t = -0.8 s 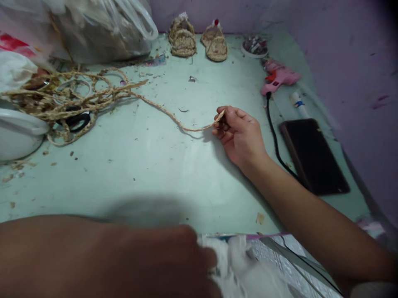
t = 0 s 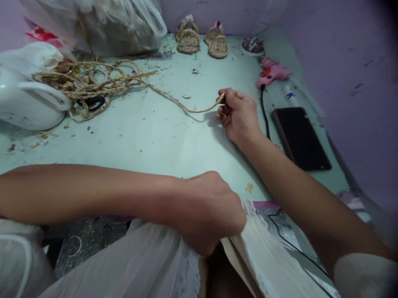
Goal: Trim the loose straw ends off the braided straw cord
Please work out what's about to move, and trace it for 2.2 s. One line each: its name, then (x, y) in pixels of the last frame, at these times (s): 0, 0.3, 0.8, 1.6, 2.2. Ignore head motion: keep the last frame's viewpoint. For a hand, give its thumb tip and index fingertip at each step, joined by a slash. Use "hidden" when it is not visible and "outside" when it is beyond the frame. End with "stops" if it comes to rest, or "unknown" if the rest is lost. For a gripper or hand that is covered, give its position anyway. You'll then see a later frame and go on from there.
braided straw cord: (176, 102) (176, 101) (175, 101) (162, 80) (163, 79)
left hand: (209, 238)/(206, 233) (217, 211)/(214, 215) (209, 212)/(208, 213) (203, 99)/(203, 109) (198, 107)/(195, 114)
right hand: (226, 87)/(221, 94) (225, 88)/(219, 94) (223, 87)/(218, 93) (222, 79)/(214, 84) (217, 76)/(214, 89)

